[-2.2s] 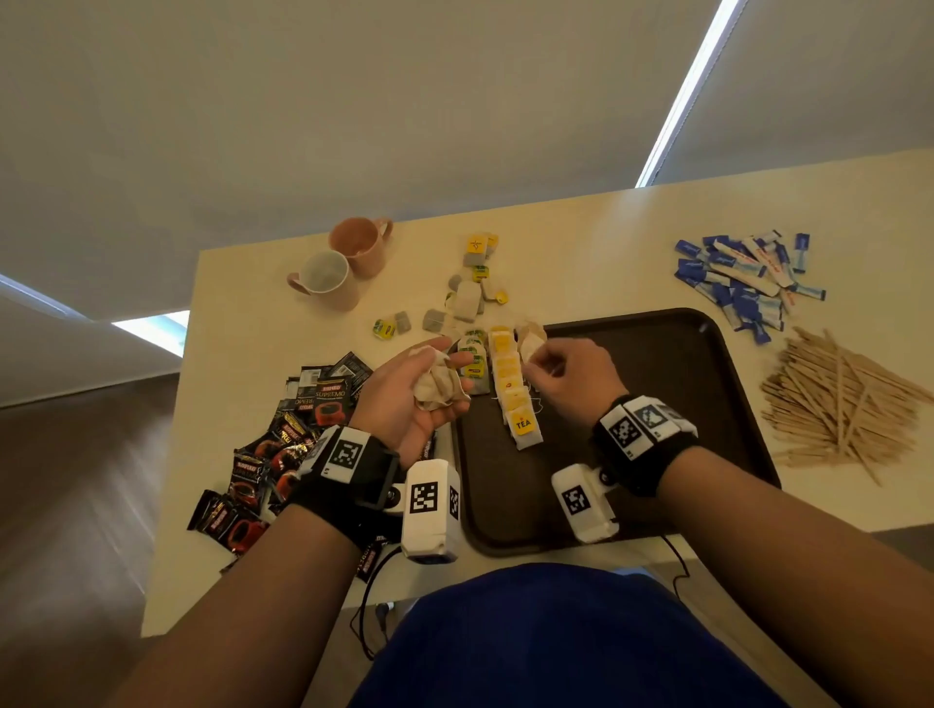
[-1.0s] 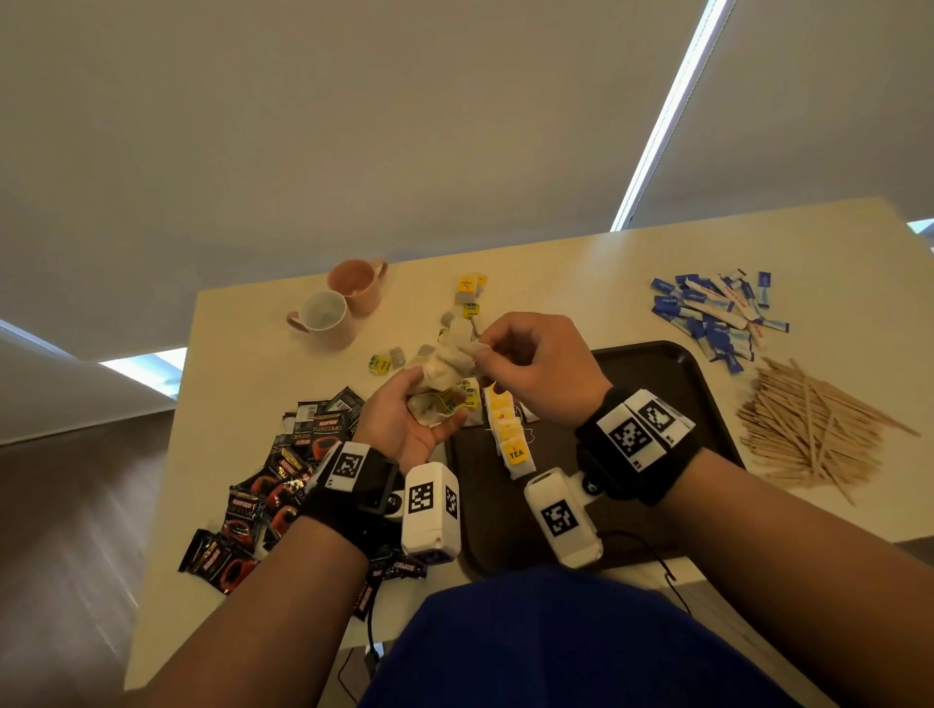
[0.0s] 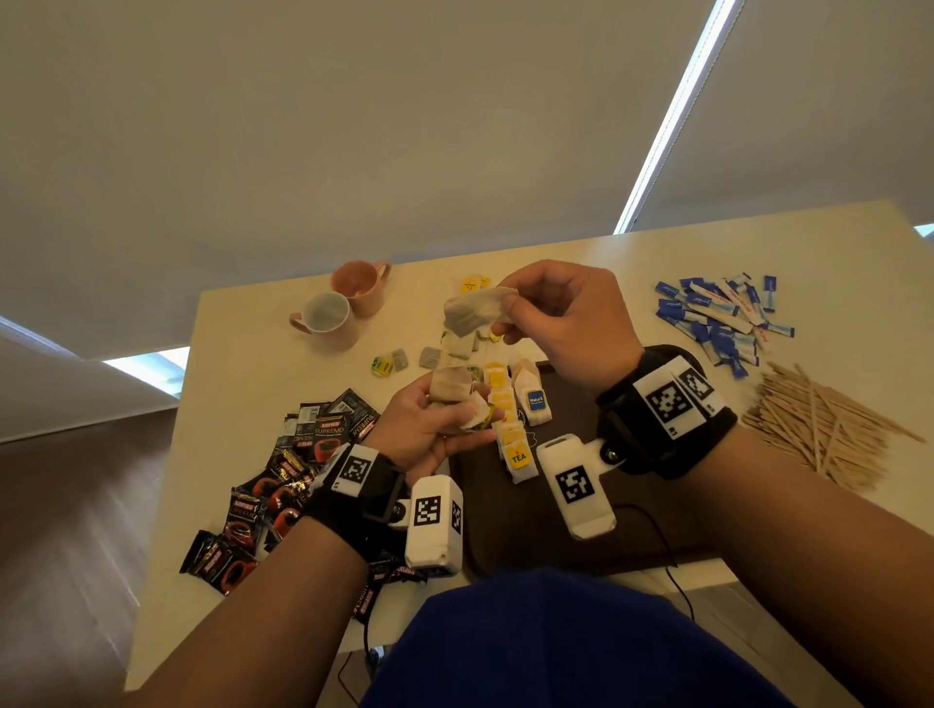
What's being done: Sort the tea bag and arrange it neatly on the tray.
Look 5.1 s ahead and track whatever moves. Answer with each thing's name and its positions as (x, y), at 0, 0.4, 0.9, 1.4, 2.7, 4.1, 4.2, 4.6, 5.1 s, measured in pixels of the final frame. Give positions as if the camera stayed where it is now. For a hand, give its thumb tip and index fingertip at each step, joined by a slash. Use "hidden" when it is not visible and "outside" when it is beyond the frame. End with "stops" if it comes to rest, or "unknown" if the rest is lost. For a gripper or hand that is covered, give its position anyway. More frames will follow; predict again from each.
bunch of white tea bags: (457, 396) (445, 395) (427, 343) (421, 327) (466, 350) (480, 360) (469, 366) (414, 371) (414, 381)
green-tag tea bag: (476, 309) (507, 277) (493, 342) (475, 331) (525, 352) (534, 367) (520, 378) (469, 405) (472, 416)
left hand: (474, 410)/(476, 381) (453, 416)/(462, 375) (465, 342)/(460, 351) (458, 317)/(461, 318) (507, 340)/(509, 345) (516, 353)/(519, 356) (503, 362)/(504, 365) (441, 358)/(444, 368) (435, 369)/(438, 376)
right hand: (507, 297)/(499, 294) (536, 259)/(529, 254) (498, 313)/(501, 312) (490, 351)/(489, 348) (536, 324)/(528, 333) (539, 347)/(537, 340) (525, 361)/(520, 352) (482, 409)/(471, 405) (483, 409)/(477, 398)

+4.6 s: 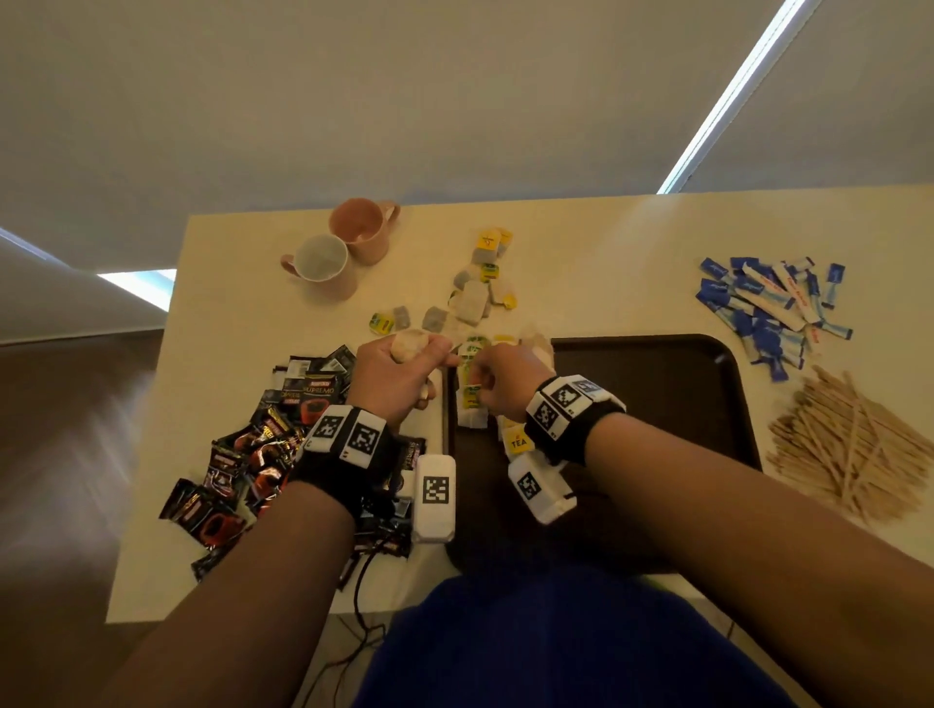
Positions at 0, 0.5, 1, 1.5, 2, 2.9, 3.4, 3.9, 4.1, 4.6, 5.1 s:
bunch of white tea bags: (410, 346) (410, 356) (479, 371) (550, 392) (554, 392) (532, 323) (533, 324) (528, 283) (530, 276) (530, 266) (535, 313)
green-tag tea bag: hidden hidden hidden (573, 388) (634, 348) (595, 347) (587, 323) (588, 315) (587, 309) (589, 300) (590, 351)
left hand: (443, 334)/(445, 345) (435, 345)/(438, 353) (454, 321)/(503, 338) (547, 350)/(581, 347) (546, 340)/(573, 341) (568, 321)/(568, 324) (577, 317)/(568, 335) (568, 269)/(569, 314) (569, 260)/(577, 301) (568, 255)/(576, 284) (574, 314)/(567, 340)
right hand: (484, 390)/(473, 383) (486, 386)/(481, 372) (506, 354)/(513, 358) (583, 387)/(586, 377) (645, 317)/(638, 305) (601, 347)/(604, 349) (577, 352)/(575, 337) (585, 362)/(573, 371) (586, 366)/(564, 376) (579, 407)/(572, 393) (593, 323)/(576, 327)

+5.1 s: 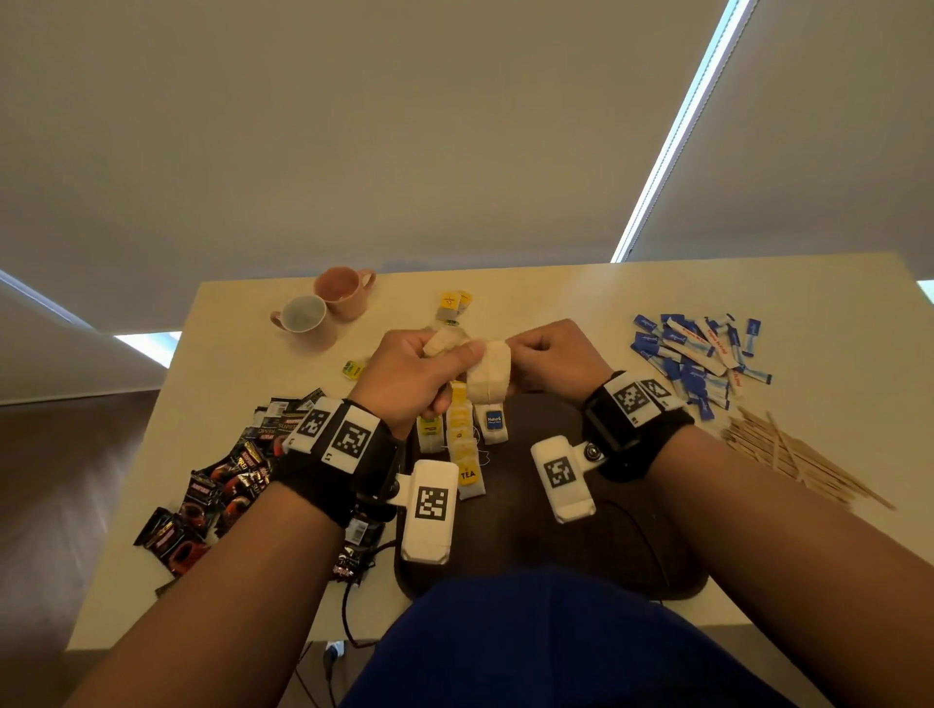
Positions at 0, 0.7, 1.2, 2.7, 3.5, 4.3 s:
bunch of white tea bags: (445, 342) (444, 357) (423, 372) hidden hidden hidden
green-tag tea bag: (489, 371) (480, 384) (459, 394) (419, 437) hidden hidden
green-tag tea bag: hidden hidden hidden (392, 392) (417, 426) (458, 395)
left hand: (474, 342)/(473, 364) (469, 352)/(464, 383) (456, 376)/(454, 384) (375, 352)/(422, 388) (426, 383)/(448, 399) (445, 405)/(447, 404)
right hand: (501, 353)/(491, 358) (491, 348)/(484, 354) (464, 377)/(468, 373) (429, 371)/(429, 387) (424, 408)/(423, 409) (461, 397)/(470, 399)

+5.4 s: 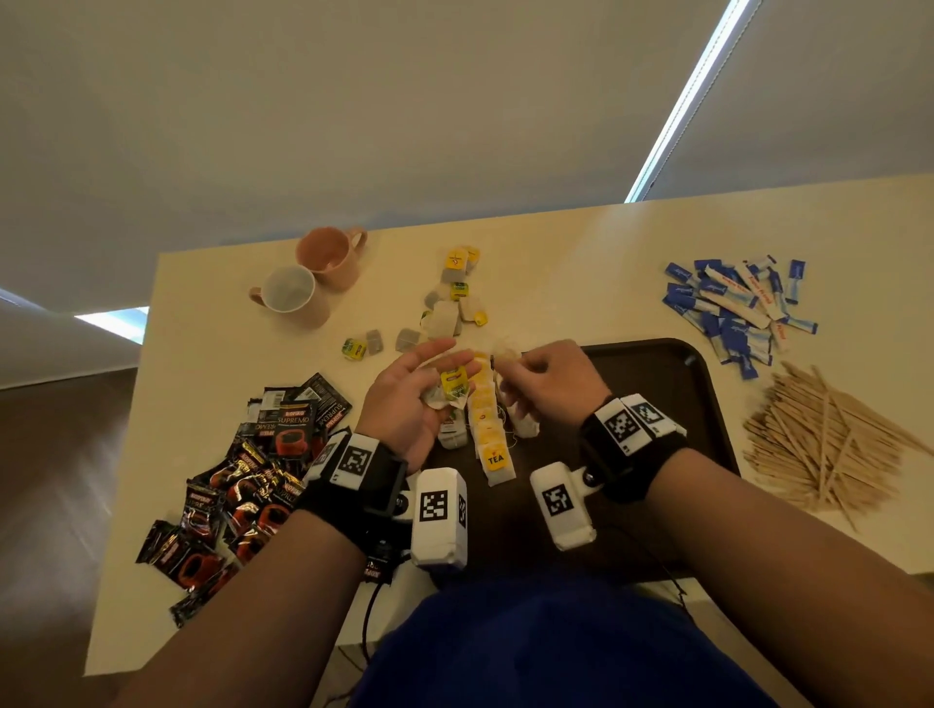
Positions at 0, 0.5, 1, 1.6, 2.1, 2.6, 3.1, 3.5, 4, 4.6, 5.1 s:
green-tag tea bag: (464, 380) (463, 382) (464, 380) (453, 383) (437, 395) (451, 436) stops
left hand: (438, 379)/(454, 348) (444, 370)/(458, 353) (456, 386)/(459, 373) (452, 384)/(448, 364) (444, 411)/(444, 401) (413, 409)/(415, 401) (424, 419)/(426, 417) (447, 429)/(437, 424) (444, 436)/(437, 435) (395, 386)/(369, 324) (424, 367)/(446, 291)
right hand: (494, 361)/(506, 395) (469, 383)/(474, 389) (479, 370)/(479, 376) (462, 390)/(471, 382) (449, 386)/(449, 383) (452, 439)/(452, 435) (455, 417)/(456, 412) (495, 395)/(496, 397) (509, 401)/(512, 406) (522, 392)/(524, 396) (534, 384)/(534, 389)

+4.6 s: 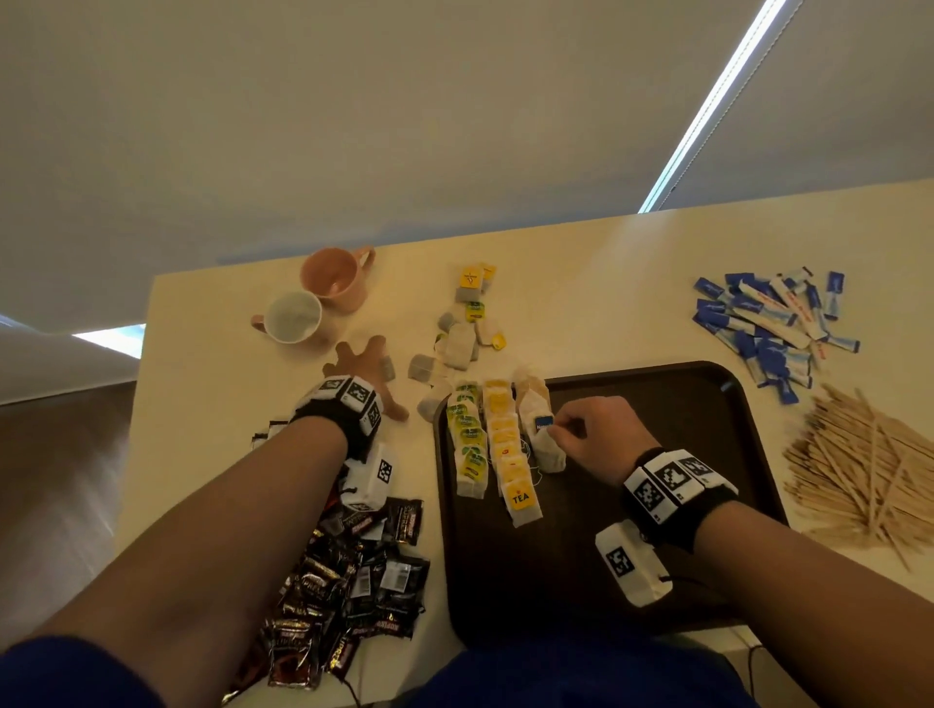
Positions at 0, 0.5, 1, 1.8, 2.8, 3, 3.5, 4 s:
handful of tagged tea bags: (458, 343) (458, 343) (477, 348) (462, 275) (471, 405) (468, 410) (446, 414) (431, 403)
yellow-tag tea bag: hidden hidden hidden hidden (508, 412) (506, 428) (554, 400) (540, 409)
grey tea bag with green tag: (385, 368) hidden hidden (431, 340) (422, 375) (422, 375) (422, 375) hidden
grey tea bag with yellow tag: (470, 283) (470, 283) (470, 295) hidden (460, 352) stops
left hand: (409, 419)/(379, 350) (439, 397)/(460, 313) (457, 359)/(486, 343) (477, 287)/(491, 269) (510, 416)/(508, 392) (497, 415)/(505, 398) (469, 417)/(482, 406) (485, 400)/(461, 419)
right hand: (548, 428)/(550, 430) (561, 418)/(561, 422) (558, 417)/(560, 423) (548, 332)/(539, 334) (506, 424)/(505, 415) (521, 409)/(513, 409) (565, 385)/(561, 364) (549, 411)/(542, 396)

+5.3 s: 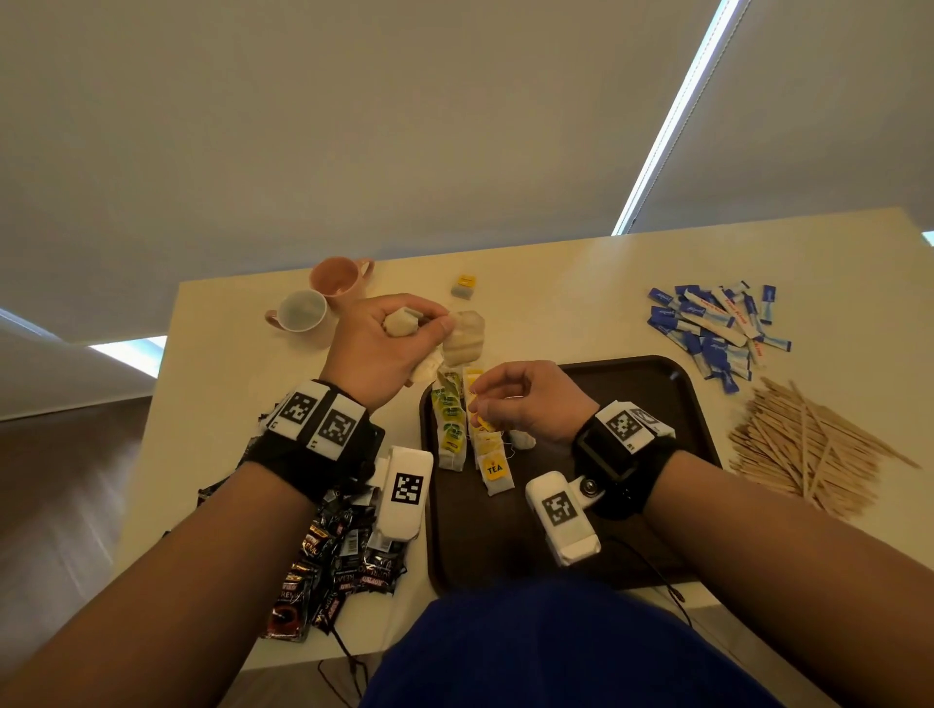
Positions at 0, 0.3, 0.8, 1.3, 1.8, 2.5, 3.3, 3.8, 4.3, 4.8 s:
handful of tagged tea bags: (404, 324) (405, 313) (402, 335) (420, 343) (421, 340) (429, 356) (420, 378) (428, 405) stops
yellow-tag tea bag: (463, 337) (465, 327) (459, 351) (480, 347) (476, 343) (477, 377) (496, 452) (498, 475) stops
left hand: (447, 317)/(447, 318) (448, 304)/(448, 305) (445, 335)/(445, 336) (467, 344)/(467, 341) (469, 340)/(466, 333) (467, 358)/(471, 333) (455, 385)/(455, 383) (464, 409)/(457, 409) (450, 389)/(453, 399) (434, 380)/(440, 385)
right hand: (478, 411)/(474, 394) (483, 408)/(474, 397) (477, 370)/(465, 363) (475, 314)/(474, 311) (483, 333)/(481, 325) (480, 360)/(486, 379) (498, 440)/(498, 436) (500, 465)/(497, 458) (454, 406)/(456, 419) (468, 398)/(476, 412)

